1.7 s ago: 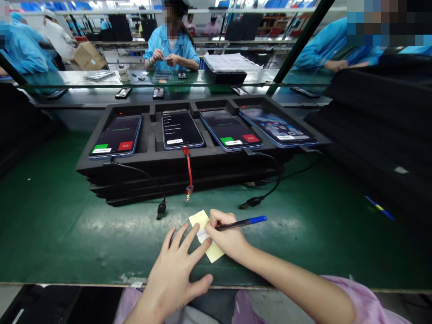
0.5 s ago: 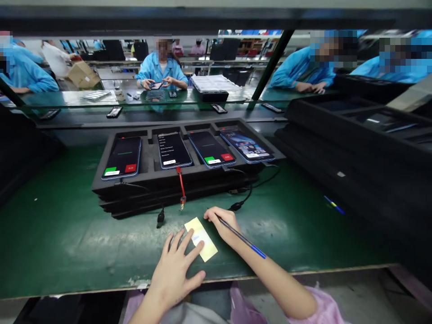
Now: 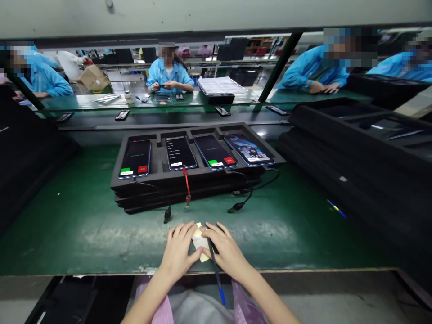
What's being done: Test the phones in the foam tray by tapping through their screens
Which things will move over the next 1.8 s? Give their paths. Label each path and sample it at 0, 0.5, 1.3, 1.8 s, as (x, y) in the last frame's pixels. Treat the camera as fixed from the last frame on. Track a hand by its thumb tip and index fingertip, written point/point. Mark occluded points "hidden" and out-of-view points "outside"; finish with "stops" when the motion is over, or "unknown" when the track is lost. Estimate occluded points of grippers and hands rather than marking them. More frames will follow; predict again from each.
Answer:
ballpoint pen with blue cap: (216, 270) (214, 273) (210, 259) (192, 164)
small white sticker: (200, 241) hidden hidden (180, 158)
left hand: (196, 247)/(197, 227) (197, 235)/(199, 239) (182, 234)/(188, 247) (186, 237)/(194, 236)
right hand: (203, 246)/(200, 239) (205, 239)/(205, 240) (198, 232)/(202, 245) (185, 156)/(185, 151)

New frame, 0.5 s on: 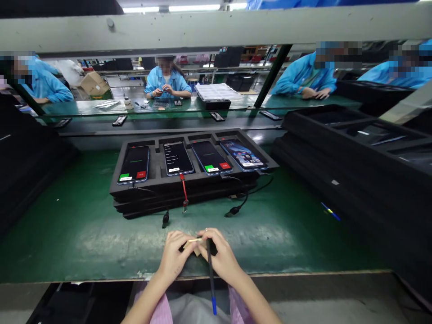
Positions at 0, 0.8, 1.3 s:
ballpoint pen with blue cap: (211, 277) (207, 262) (189, 170)
yellow label backing sheet: (196, 245) (192, 253) (201, 249)
left hand: (194, 240)/(197, 244) (180, 238)/(186, 252) (184, 242)/(192, 241)
right hand: (203, 243)/(203, 244) (195, 237)/(198, 249) (182, 161)/(182, 157)

